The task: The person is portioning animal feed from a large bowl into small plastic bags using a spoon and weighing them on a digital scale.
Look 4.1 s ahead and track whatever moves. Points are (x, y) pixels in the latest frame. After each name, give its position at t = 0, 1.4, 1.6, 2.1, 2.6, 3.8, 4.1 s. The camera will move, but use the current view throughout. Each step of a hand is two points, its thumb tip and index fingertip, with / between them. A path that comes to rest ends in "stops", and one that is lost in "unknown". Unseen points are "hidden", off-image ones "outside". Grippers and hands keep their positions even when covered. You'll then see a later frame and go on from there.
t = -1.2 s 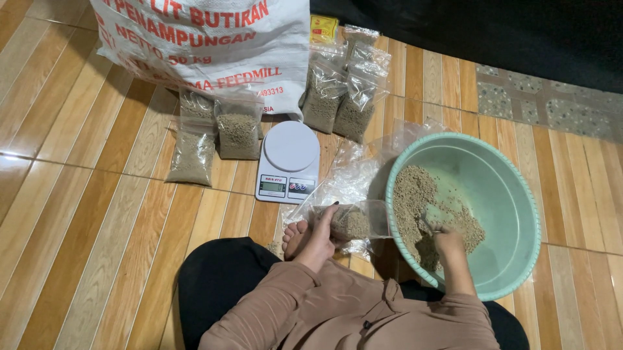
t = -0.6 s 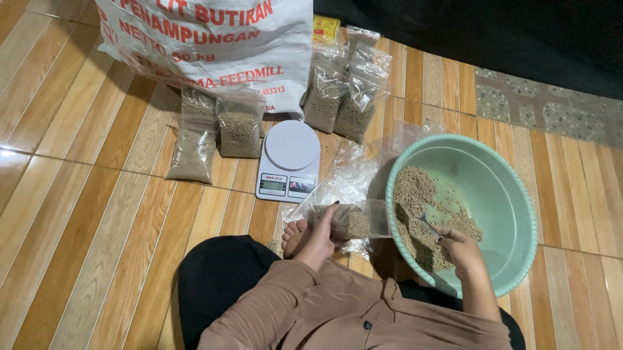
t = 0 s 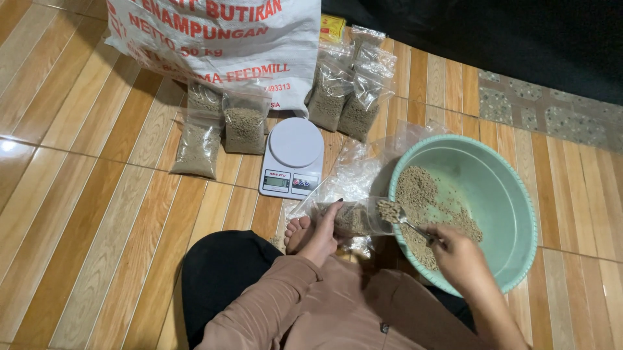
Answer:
metal spoon: (410, 224) (423, 273) stops
small clear plastic bag of feed: (355, 219) (351, 219) (356, 222) (364, 232) (362, 222) (339, 184) (321, 152)
left hand: (342, 203)/(340, 206) (347, 194)/(341, 204) (349, 191)/(346, 202) (344, 210)/(345, 215) (356, 222)/(362, 215) (320, 222)/(339, 221) (373, 265)/(375, 259)
right hand: (437, 243)/(423, 231) (373, 206)/(369, 203) (382, 196)/(380, 200) (455, 245)/(424, 199) (360, 232)/(392, 200) (389, 184)/(380, 186) (360, 154)/(353, 155)

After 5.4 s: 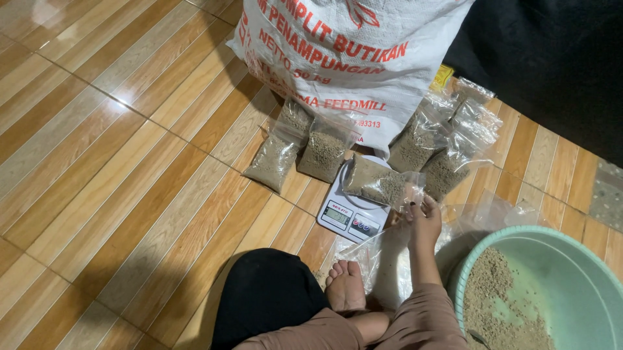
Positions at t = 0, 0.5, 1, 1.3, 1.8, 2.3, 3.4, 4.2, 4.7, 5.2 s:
metal spoon: (479, 339) (479, 339) (479, 339) (479, 339) (486, 349) (488, 345) outside outside (492, 266) (449, 223)
right hand: (414, 204)/(427, 200) (419, 209)/(433, 205) (428, 229)/(446, 219) (480, 290)/(490, 273) outside outside outside outside (494, 273)/(491, 266) (460, 235)/(453, 228)

